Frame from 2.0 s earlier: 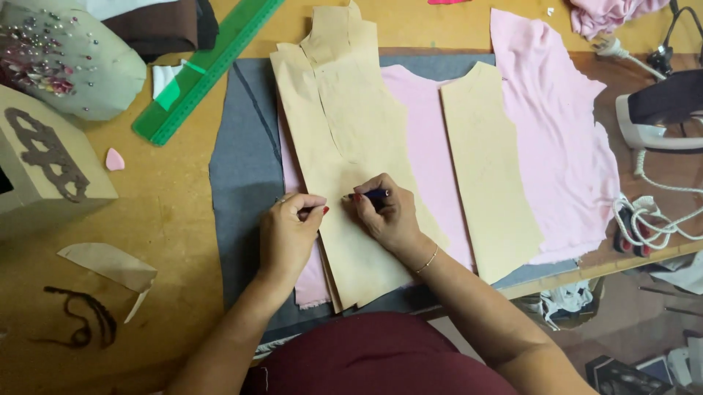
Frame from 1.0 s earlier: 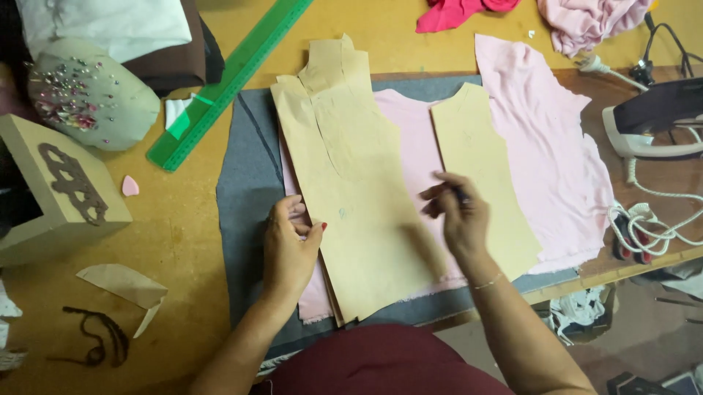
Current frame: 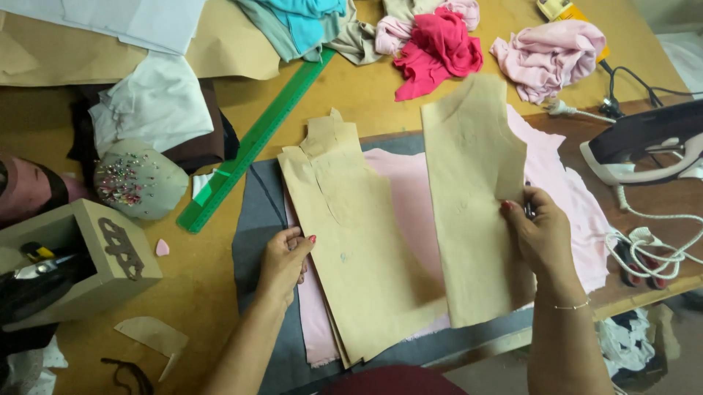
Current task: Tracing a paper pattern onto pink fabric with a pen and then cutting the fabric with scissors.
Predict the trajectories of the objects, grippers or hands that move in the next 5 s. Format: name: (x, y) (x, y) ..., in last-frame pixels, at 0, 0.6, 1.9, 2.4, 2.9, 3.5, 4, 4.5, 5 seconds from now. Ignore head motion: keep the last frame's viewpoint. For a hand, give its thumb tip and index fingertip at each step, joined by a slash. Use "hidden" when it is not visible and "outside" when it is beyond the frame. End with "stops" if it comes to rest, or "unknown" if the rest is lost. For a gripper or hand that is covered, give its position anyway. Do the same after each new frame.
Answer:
large taped brown paper pattern: (354, 241) (332, 257) outside hidden hidden hidden hidden hidden hidden
smaller folded brown paper pattern: (476, 203) (366, 219) (328, 219) (194, 260) (205, 270) stops
blue pencil: (528, 204) (412, 201) (376, 215) (262, 239) (370, 290) (425, 318) (407, 313) (368, 272) (307, 224)
left hand: (313, 238)/(299, 233) (324, 243)/(313, 237) outside unknown
right hand: (508, 205)/(512, 194) (395, 208)/(400, 193) (359, 217)/(360, 207) (246, 278)/(251, 231) (367, 303)/(348, 285) (408, 317)/(392, 311) (417, 319)/(398, 305) (371, 274)/(366, 267) (315, 227)/(304, 221)

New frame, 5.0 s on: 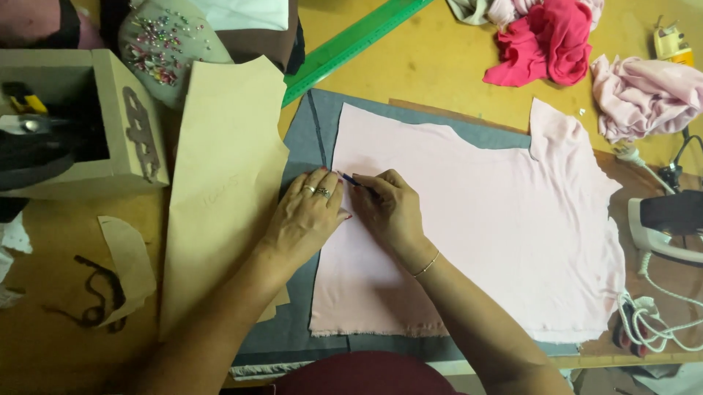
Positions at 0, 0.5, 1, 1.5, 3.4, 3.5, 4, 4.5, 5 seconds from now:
blue pencil: (356, 183) (372, 204) (355, 170) (363, 162) hidden hidden hidden (255, 206) (255, 206)
scissors with black and red handles: (637, 329) (637, 329) (637, 329) (637, 329) (637, 329) (637, 329) (629, 326) (644, 386) outside
left hand: (346, 213)/(342, 183) (349, 214)/(341, 183) (349, 206)/(344, 172) (353, 196)/(348, 161) (326, 315)/(322, 300) (321, 341)/(314, 325) (315, 341)/(303, 322) (320, 346)/(307, 325) (368, 346)/(364, 336)
right hand: (363, 190)/(354, 179) (375, 205)/(371, 198) (361, 172)/(355, 165) (373, 168)/(367, 160) (634, 368)/(637, 363) (644, 352)/(639, 344) (623, 340)/(642, 338) outside outside

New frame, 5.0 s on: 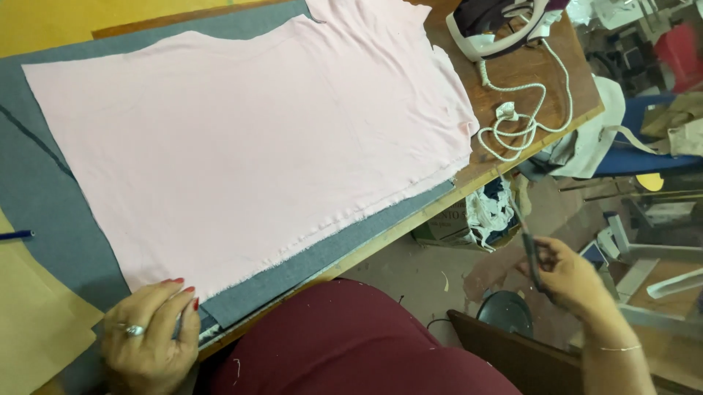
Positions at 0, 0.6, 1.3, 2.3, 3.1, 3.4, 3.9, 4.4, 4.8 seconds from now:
blue pencil: (14, 235) (14, 235) (14, 235) (14, 235) (14, 235) (14, 235) (14, 235) outside (160, 254)
scissors with black and red handles: (527, 244) (400, 298) (395, 284) (415, 216) (410, 142) (399, 122) (417, 137) stops
left hand: (192, 298)/(191, 291) (220, 263)/(224, 263) (199, 288)/(199, 298) (145, 329)/(152, 319) (143, 338)/(155, 325) (140, 339)/(151, 327) (153, 347)/(145, 337) (170, 338)/(153, 324) (184, 319)/(170, 311)
right hand: (517, 265)/(528, 241) (384, 320)/(390, 307) (376, 313)/(383, 308) (413, 256)/(407, 215) (430, 177)/(426, 144) (420, 153)/(416, 121) (258, 168)/(243, 162) (15, 224)/(0, 224) (166, 249)/(153, 263)

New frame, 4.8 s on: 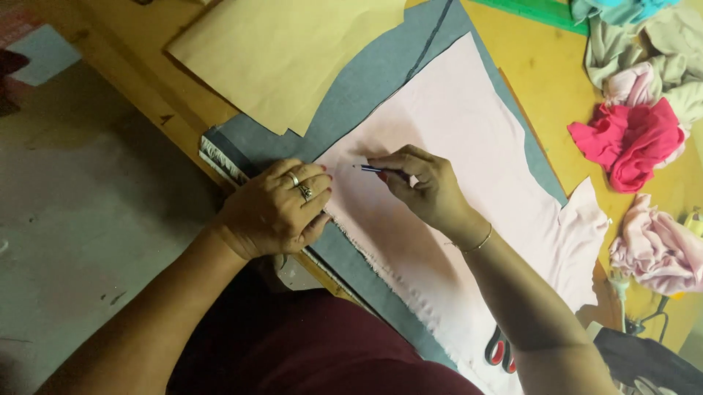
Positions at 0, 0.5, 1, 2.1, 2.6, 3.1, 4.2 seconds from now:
blue pencil: (379, 169) (356, 182) (358, 184) (397, 237) (434, 228) (467, 178) (355, 186)
left hand: (332, 211)/(327, 194) (331, 214)/(331, 190) (331, 214)/(332, 189) (327, 212)/(336, 187) (345, 215)/(343, 200) (387, 199)/(396, 187) (333, 189)/(332, 188)
right hand: (383, 172)/(372, 166) (358, 182)/(350, 176) (364, 185)/(357, 183) (393, 232)/(386, 227) (431, 233)/(431, 217) (465, 184)/(461, 173) (362, 189)/(357, 184)

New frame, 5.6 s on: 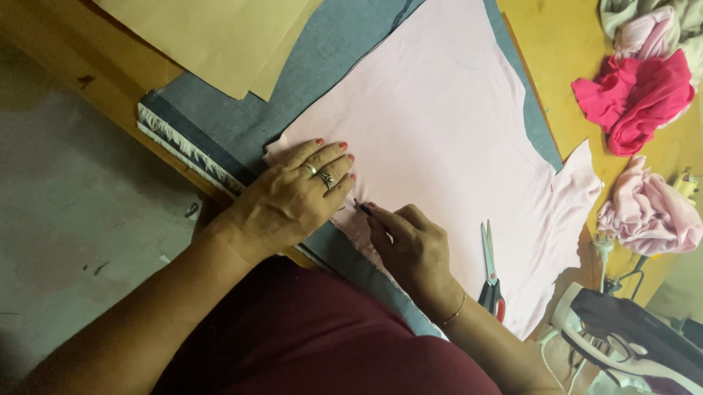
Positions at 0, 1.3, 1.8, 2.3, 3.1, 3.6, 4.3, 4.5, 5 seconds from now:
blue pencil: (367, 211) (361, 226) hidden hidden hidden hidden hidden hidden hidden
scissors with black and red handles: (491, 282) (491, 282) (491, 282) (492, 277) (482, 324) (380, 390) (388, 350) (387, 344) (378, 361)
left hand: (343, 194)/(351, 175) (383, 232)/(372, 221) unknown
right hand: (373, 217)/(372, 210) (372, 236)/(374, 231) (448, 239)/(454, 231) (486, 295)/(503, 280) (475, 356)/(496, 333) outside/(359, 382) (382, 362)/(364, 347) (381, 354)/(363, 343) (372, 375)/(354, 364)

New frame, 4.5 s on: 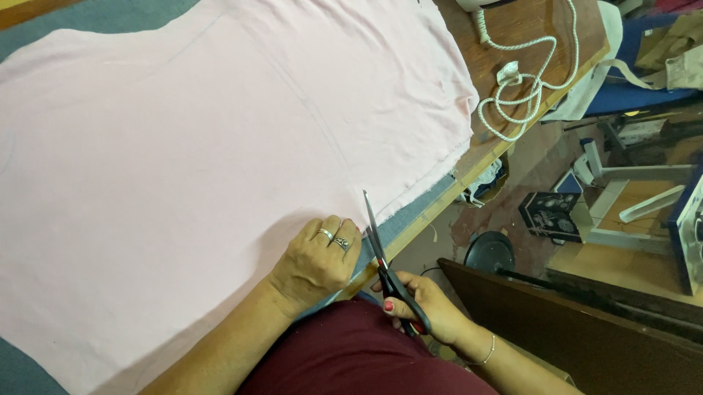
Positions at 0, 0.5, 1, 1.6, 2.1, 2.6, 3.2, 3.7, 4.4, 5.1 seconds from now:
scissors with black and red handles: (387, 271) (399, 283) (380, 268) (381, 270) (399, 294) (394, 284) (383, 279) (386, 257) (388, 240) (378, 207)
left hand: (347, 222)/(349, 233) (343, 219)/(346, 236) (341, 222)/(346, 233) (332, 225)/(343, 235) (351, 226)/(342, 245) (339, 224)/(344, 241) (334, 227)/(343, 237) (345, 225)/(340, 249) (335, 234)/(346, 245) (352, 205)/(298, 115)
right hand: (383, 303)/(376, 292) (397, 318)/(392, 305) (375, 303)/(370, 290) (375, 304)/(372, 295) (400, 333)/(393, 317) (389, 318)/(384, 304) (369, 310)/(381, 313) (374, 284)/(386, 286) (380, 268)/(398, 272) (373, 236)/(387, 242)

